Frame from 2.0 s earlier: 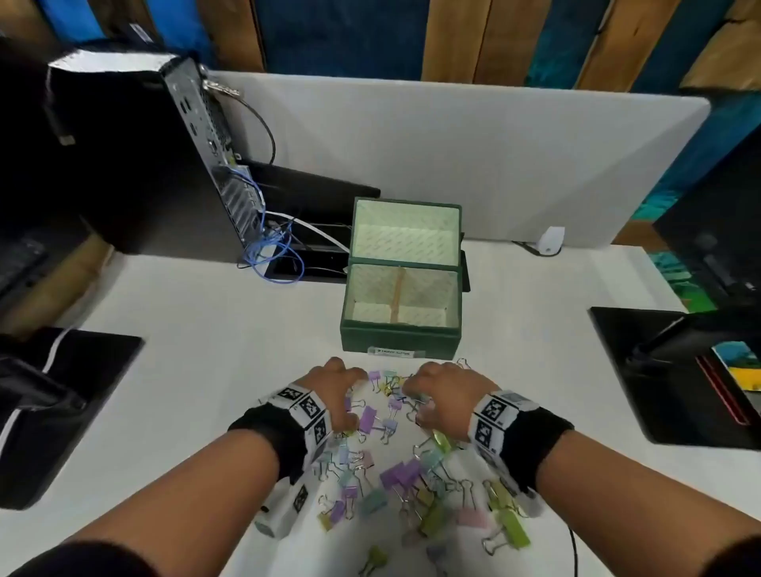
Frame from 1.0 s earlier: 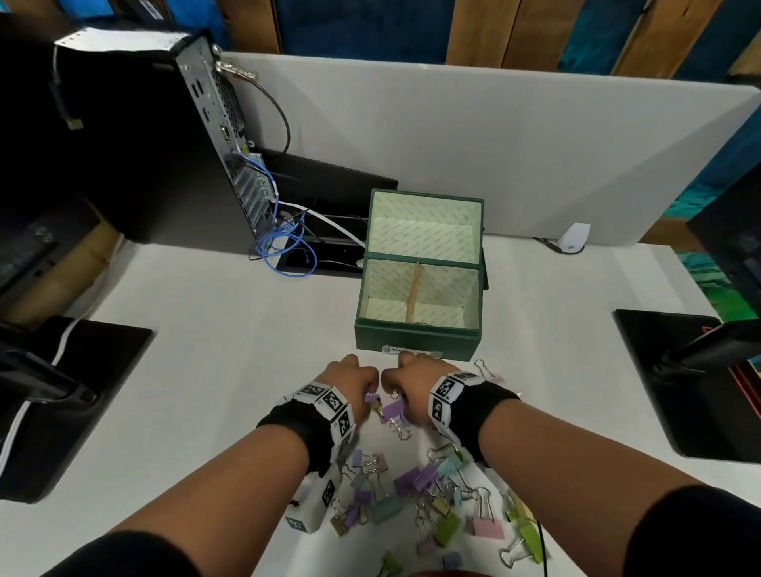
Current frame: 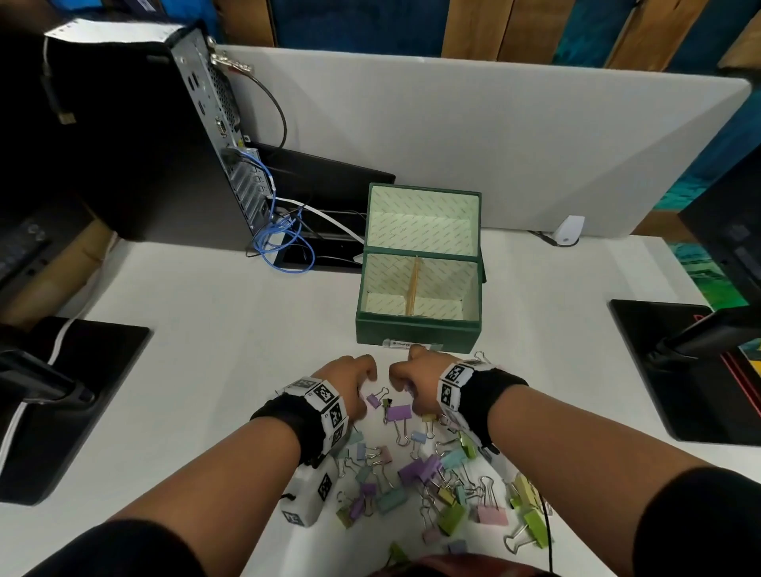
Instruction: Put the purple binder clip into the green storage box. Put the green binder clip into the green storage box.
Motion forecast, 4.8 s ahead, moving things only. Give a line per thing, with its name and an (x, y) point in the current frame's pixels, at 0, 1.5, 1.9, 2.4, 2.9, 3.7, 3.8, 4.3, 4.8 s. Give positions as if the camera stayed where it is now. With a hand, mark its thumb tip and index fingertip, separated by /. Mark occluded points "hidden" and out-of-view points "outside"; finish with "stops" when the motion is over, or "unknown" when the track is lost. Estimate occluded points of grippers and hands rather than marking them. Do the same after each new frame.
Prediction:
purple binder clip: (400, 413) hidden (402, 413) hidden hidden hidden hidden (423, 407) (423, 407)
small green binder clip: hidden hidden hidden hidden hidden hidden hidden (321, 408) (387, 333)
left hand: (361, 406)/(372, 383) (441, 277)/(444, 273) (340, 415)/(344, 373) (331, 487)/(347, 402) (340, 458)/(349, 393) (337, 428)/(338, 423) (337, 428)/(338, 423) (333, 394)/(334, 385) (400, 310)/(394, 307)
right hand: (419, 404)/(400, 387) (488, 344)/(466, 334) (421, 416)/(391, 398) (375, 457)/(352, 418) (351, 454)/(340, 420) (389, 417)/(373, 402) (396, 409)/(379, 400) (420, 321)/(410, 318) (472, 302)/(451, 288)

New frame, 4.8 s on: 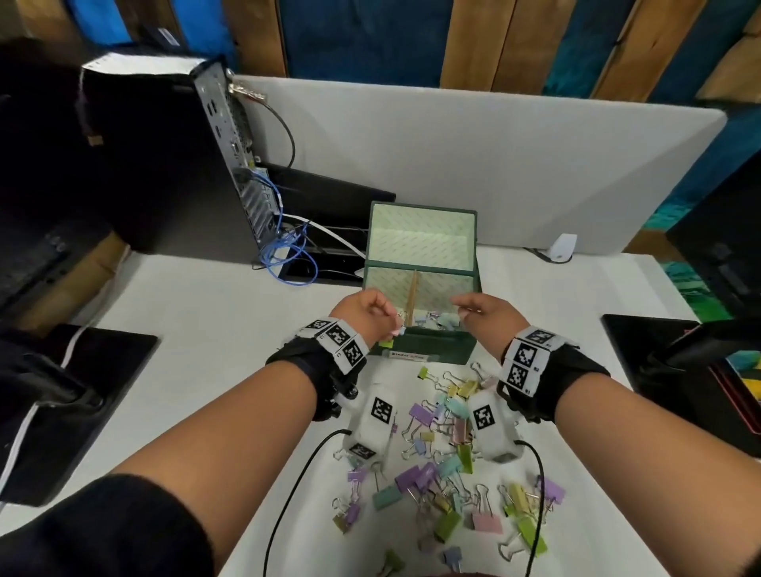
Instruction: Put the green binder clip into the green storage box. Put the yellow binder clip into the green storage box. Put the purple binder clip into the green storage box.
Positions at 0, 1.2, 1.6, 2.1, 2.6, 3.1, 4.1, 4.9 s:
purple binder clip: (421, 414) (409, 428) stops
left hand: (399, 320)/(393, 317) (353, 510)/(368, 433) (367, 482)/(382, 410) (371, 433)/(377, 409) (388, 440)/(393, 416) (371, 431)/(376, 413) (454, 310)/(447, 294) (375, 450)/(404, 382)
right hand: (467, 313)/(448, 300) (429, 414)/(408, 382) (438, 428)/(417, 391) (440, 415)/(432, 409) (448, 421)/(440, 410) (455, 334)/(454, 325) (443, 444)/(413, 425) (414, 451)/(392, 419)

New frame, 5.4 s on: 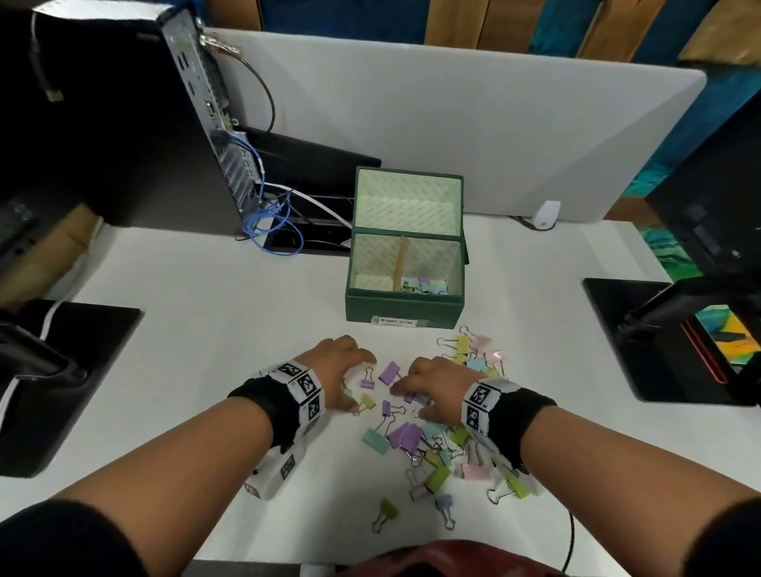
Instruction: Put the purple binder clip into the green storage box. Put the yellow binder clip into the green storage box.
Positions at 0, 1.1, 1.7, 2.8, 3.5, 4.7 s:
left hand: (361, 408)/(376, 358) (351, 370)/(357, 367) (425, 256)/(436, 256) (385, 404)/(397, 399) (407, 294)/(409, 279) (382, 376)/(406, 366)
right hand: (419, 412)/(391, 386) (421, 345)/(418, 342) (436, 327)/(426, 318) (438, 383)/(421, 380) (459, 260)/(452, 241) (468, 366)/(453, 342)

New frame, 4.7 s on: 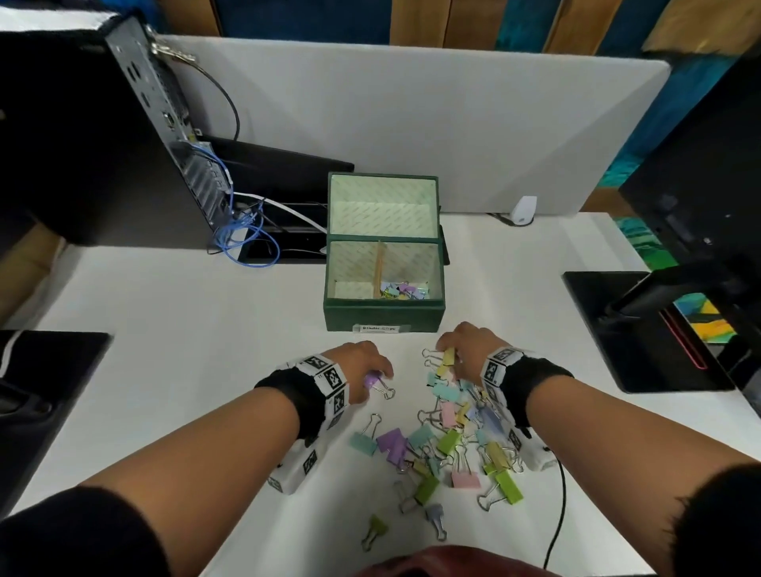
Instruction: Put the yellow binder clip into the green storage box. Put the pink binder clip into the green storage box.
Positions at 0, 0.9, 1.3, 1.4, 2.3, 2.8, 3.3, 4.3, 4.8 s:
purple binder clip: (372, 381) (369, 418) (374, 436) (374, 436) (374, 436) (374, 436) (374, 436) (364, 411) (332, 381)
large teal binder clip: (363, 444) (363, 444) (362, 444) (362, 445) (298, 302) (352, 261) hidden hidden hidden
yellow binder clip: (448, 357) (439, 359) (442, 354) (441, 351) (353, 266) (346, 288) stops
pink binder clip: hidden hidden (448, 337) (448, 336) (373, 284) hidden hidden hidden hidden
pink binder clip: hidden hidden hidden hidden (459, 376) hidden hidden (475, 375) (437, 303)
light blue binder clip: hidden hidden hidden hidden hidden hidden hidden (393, 408) (360, 403)
left hand: (366, 387)/(390, 374) (368, 429)/(386, 419) (380, 463)/(385, 415) (371, 461)/(385, 413) (319, 308)/(317, 306) (357, 252)/(350, 255) (387, 395)/(398, 374) (379, 437)/(377, 406) (354, 388)/(345, 388)
right hand: (452, 369)/(436, 346) (447, 364)/(438, 351) (450, 358)/(439, 344) (449, 356)/(438, 343) (356, 272)/(364, 273) (425, 293)/(416, 287) (477, 393)/(449, 370) (470, 383)/(461, 379) (435, 320)/(426, 298)

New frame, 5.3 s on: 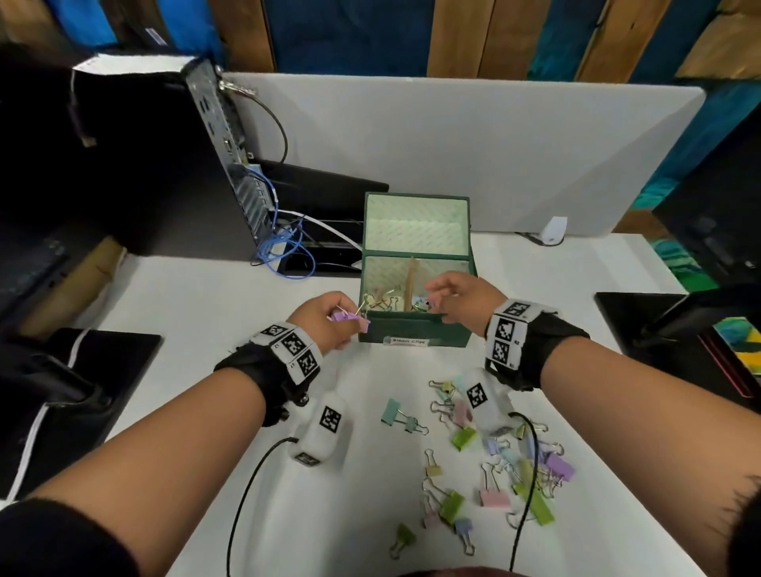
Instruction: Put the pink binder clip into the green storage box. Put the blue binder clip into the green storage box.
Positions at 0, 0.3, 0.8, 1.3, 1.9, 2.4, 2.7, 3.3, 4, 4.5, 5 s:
purple binder clip: (344, 316) (369, 278) (371, 297) (371, 297) hidden hidden hidden hidden hidden hidden hidden
light blue binder clip: (390, 412) (390, 412) (390, 412) (389, 411) (374, 347) (356, 295) (367, 283) hidden hidden hidden hidden
light blue binder clip: (474, 393) (474, 393) (471, 382) (479, 393) (485, 391) (413, 286) hidden hidden hidden hidden hidden
small teal binder clip: (411, 424) (411, 424) (411, 424) (411, 424) (411, 424) (411, 424) (411, 424) (411, 424) (451, 382) (454, 382) hidden
left hand: (367, 322)/(357, 320) (390, 289)/(381, 279) (401, 354)/(409, 337) (386, 424)/(402, 398) (369, 360)/(391, 339) (365, 306)/(364, 283) (376, 295)/(372, 270) (409, 385)/(421, 357) (421, 392)/(451, 352) (425, 389)/(438, 385) (407, 390)/(415, 390)
right hand: (439, 301)/(422, 288) (487, 384)/(463, 375) (471, 398)/(447, 366) (482, 393)/(471, 379) (484, 400)/(478, 391) (420, 288)/(416, 278) (444, 309)/(428, 293) (542, 422)/(518, 389) (521, 426)/(506, 412) (495, 424)/(471, 407) (506, 425)/(502, 418)

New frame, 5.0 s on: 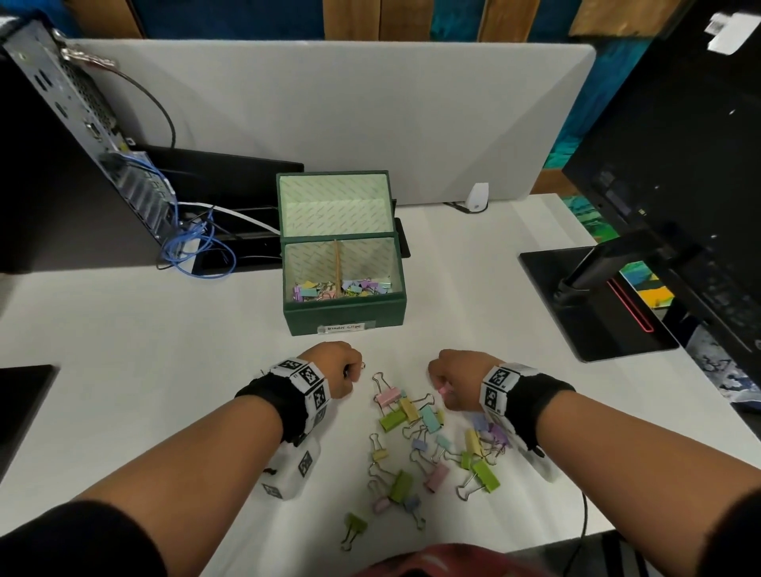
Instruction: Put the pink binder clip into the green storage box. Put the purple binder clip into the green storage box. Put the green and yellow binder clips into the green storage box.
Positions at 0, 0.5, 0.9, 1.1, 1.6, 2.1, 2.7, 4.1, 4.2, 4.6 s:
pink binder clip: (386, 396) (386, 396) (386, 396) (386, 396) (386, 396) hidden hidden (304, 271) hidden hidden
green binder clip: (392, 420) (392, 420) (392, 420) (392, 420) (392, 420) (388, 404) (352, 382) (356, 391) stops
yellow binder clip: (409, 409) (409, 409) (409, 409) (409, 409) (409, 409) (407, 401) (377, 384) stops
purple binder clip: (498, 434) (498, 434) (498, 434) (498, 434) (502, 433) (462, 393) (461, 380) hidden hidden hidden
small pink binder clip: (444, 389) (386, 266) hidden hidden hidden hidden hidden hidden hidden hidden
left hand: (347, 378)/(355, 376) (350, 302)/(351, 300) (361, 275)/(364, 270) (364, 282)/(367, 272) (404, 380)/(414, 362) (382, 416)/(405, 389) (357, 388)/(365, 380) (302, 267)/(305, 246) (322, 278)/(320, 256) (356, 404)/(367, 382)
right hand: (447, 395)/(441, 389) (387, 266)/(384, 248) (435, 337)/(424, 326) (474, 374)/(462, 362) (502, 449)/(466, 390) (455, 402)/(440, 381) (459, 400)/(449, 381) (413, 331)/(398, 326) (433, 358)/(413, 358) (432, 427)/(411, 397)

